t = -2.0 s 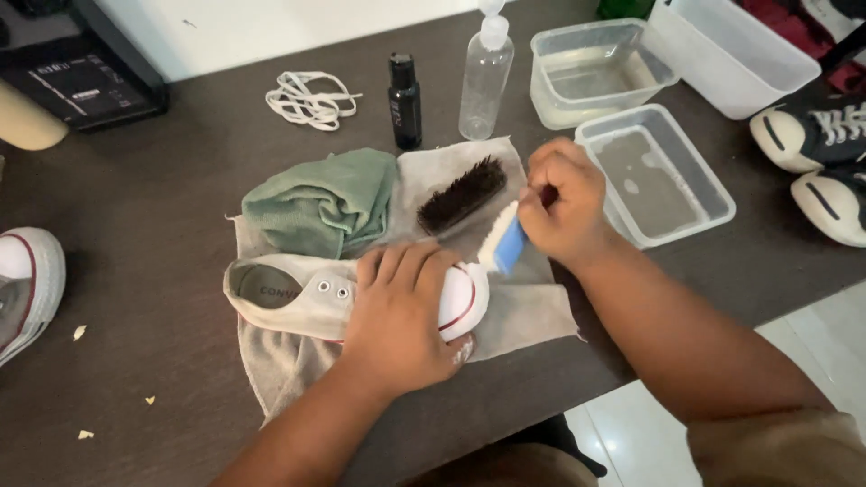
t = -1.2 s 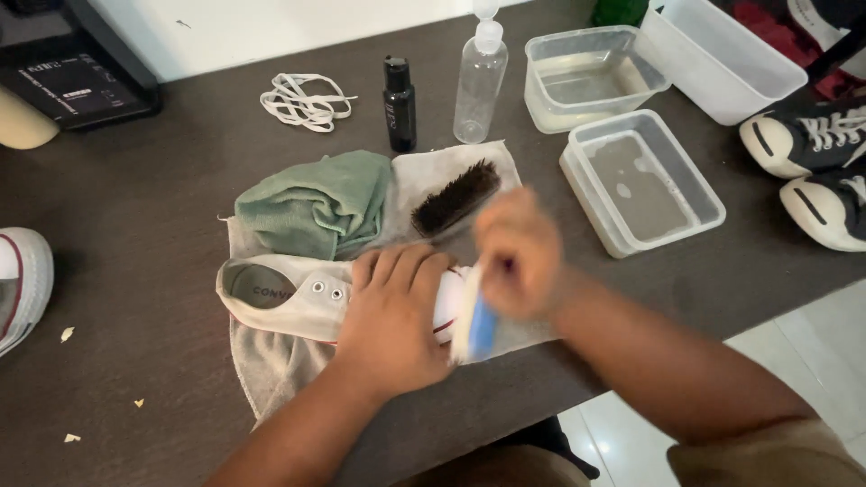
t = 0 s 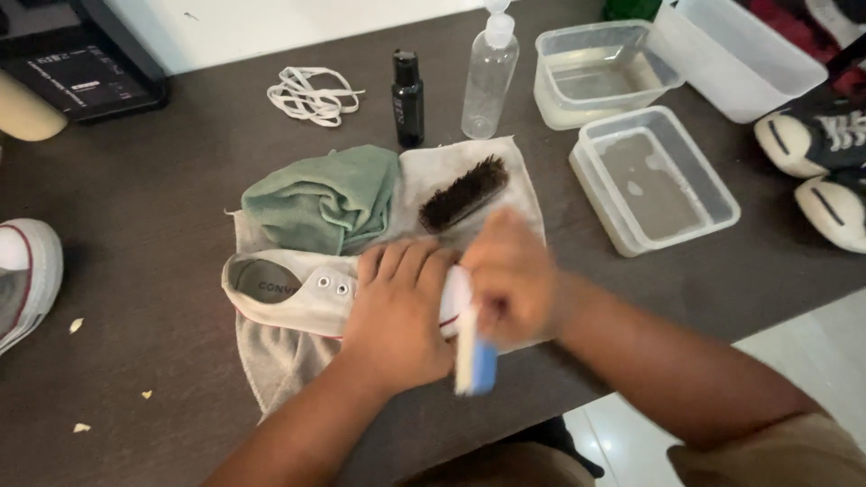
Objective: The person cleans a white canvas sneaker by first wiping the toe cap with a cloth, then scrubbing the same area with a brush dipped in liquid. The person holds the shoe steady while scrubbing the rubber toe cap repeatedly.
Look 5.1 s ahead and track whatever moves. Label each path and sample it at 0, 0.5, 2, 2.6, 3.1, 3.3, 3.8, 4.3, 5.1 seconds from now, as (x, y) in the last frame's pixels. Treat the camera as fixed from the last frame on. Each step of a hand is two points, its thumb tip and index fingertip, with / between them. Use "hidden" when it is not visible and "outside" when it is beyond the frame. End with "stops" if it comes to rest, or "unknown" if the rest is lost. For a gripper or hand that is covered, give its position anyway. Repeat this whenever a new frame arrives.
blue scrub brush with white bristles: (476, 354) (504, 251) (485, 308) (503, 253) (473, 336) (505, 254) (477, 333) (490, 309) (499, 258)
left hand: (464, 322)/(452, 253) (460, 340)/(456, 256) (453, 338)/(452, 253) (461, 339)/(451, 257) (466, 326)/(454, 252) (460, 338)/(453, 256) (464, 328)/(453, 252) stops
right hand: (472, 310)/(494, 305) (522, 198)/(540, 212) (495, 250)/(504, 256) (521, 201)/(542, 217) (476, 286)/(494, 285) (519, 202)/(536, 210) (487, 283)/(502, 283) (496, 256)/(507, 261) (513, 199)/(529, 217)

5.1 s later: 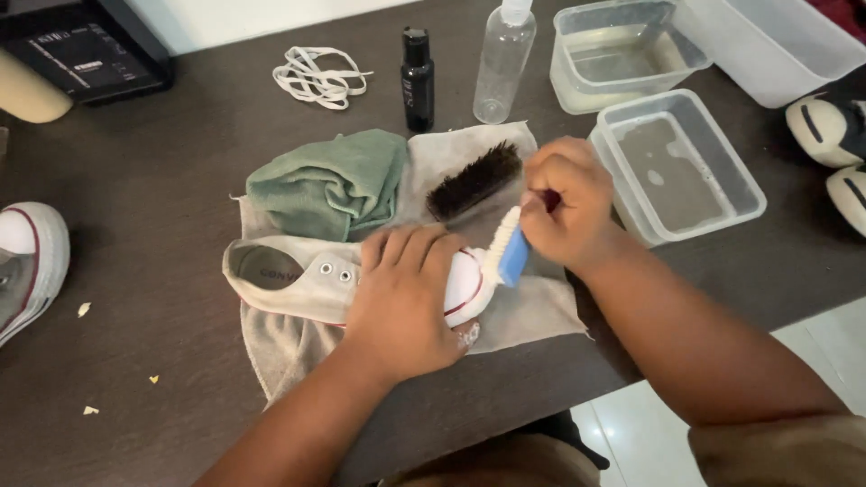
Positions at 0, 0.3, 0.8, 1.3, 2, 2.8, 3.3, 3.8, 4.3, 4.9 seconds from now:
blue scrub brush with white bristles: (509, 249) (510, 251) (486, 329) (507, 302) (503, 290) (497, 286) (502, 340) (497, 272) (492, 354) (493, 300)
left hand: (469, 322)/(459, 240) (466, 326)/(459, 243) (464, 327)/(461, 241) (467, 348)/(463, 262) (464, 353)/(471, 278) (466, 357)/(466, 274) stops
right hand: (525, 188)/(541, 207) (520, 196)/(531, 211) (491, 270)/(500, 271) (495, 234)/(512, 248) (491, 228)/(504, 237) (478, 224)/(491, 234) (467, 272)/(484, 276) (492, 221)/(507, 224) (464, 273)/(490, 280) (480, 242)/(484, 246)

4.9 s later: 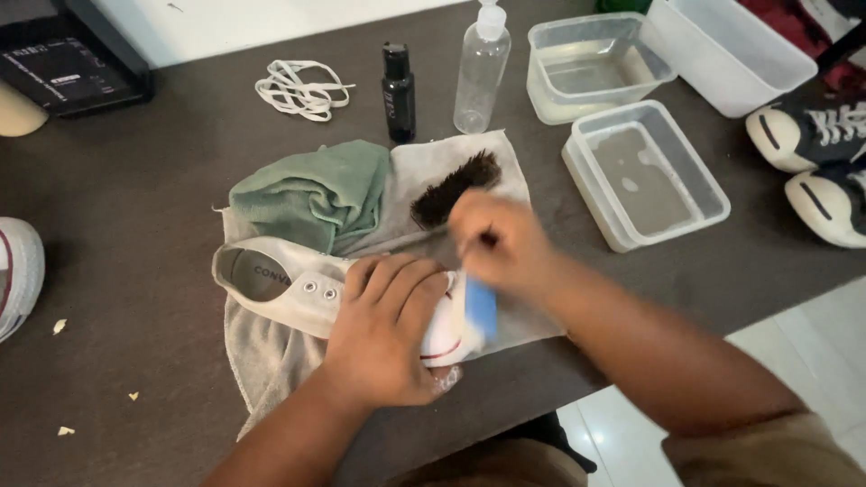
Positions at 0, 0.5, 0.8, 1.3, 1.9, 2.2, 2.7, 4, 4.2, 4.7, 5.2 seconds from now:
blue scrub brush with white bristles: (476, 306) (484, 325) (489, 352) (483, 277) (488, 280) (487, 354) (485, 298) (488, 310) (461, 383) (491, 293) (469, 364)
right hand: (462, 250)/(466, 253) (460, 252)/(480, 266) (454, 282)/(471, 287) (483, 220)/(493, 231) (480, 231)/(493, 244) (473, 276)/(484, 292) (502, 241)/(513, 246) (495, 254)/(502, 261) (467, 331)/(487, 327) (502, 235)/(512, 247) (477, 296)/(481, 301)

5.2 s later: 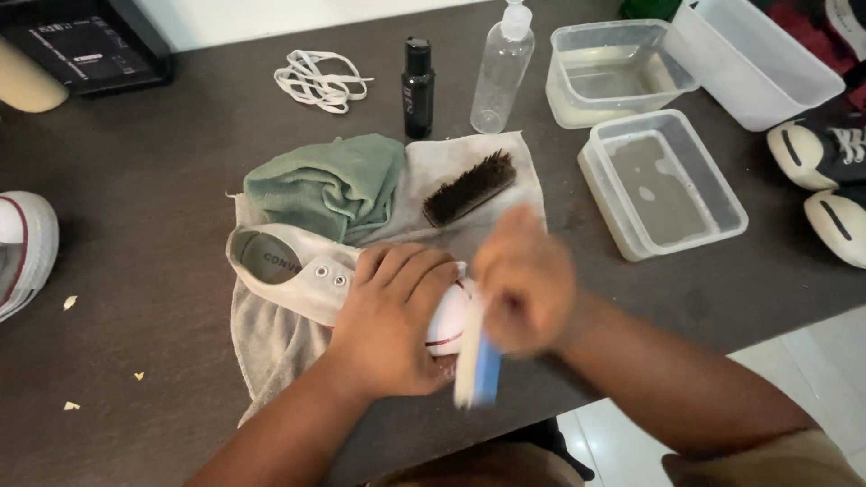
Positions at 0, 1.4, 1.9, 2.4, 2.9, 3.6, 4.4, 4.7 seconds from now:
blue scrub brush with white bristles: (478, 363) (471, 368) (495, 300) (481, 337) (471, 367) (479, 348) (498, 278) (498, 279)
right hand: (490, 295)/(493, 300) (475, 313)/(488, 310) (504, 244)/(518, 255) (497, 269)/(501, 281) (485, 313)/(488, 311) (492, 289)/(498, 294) (516, 217)/(528, 234) (514, 222)/(528, 239)

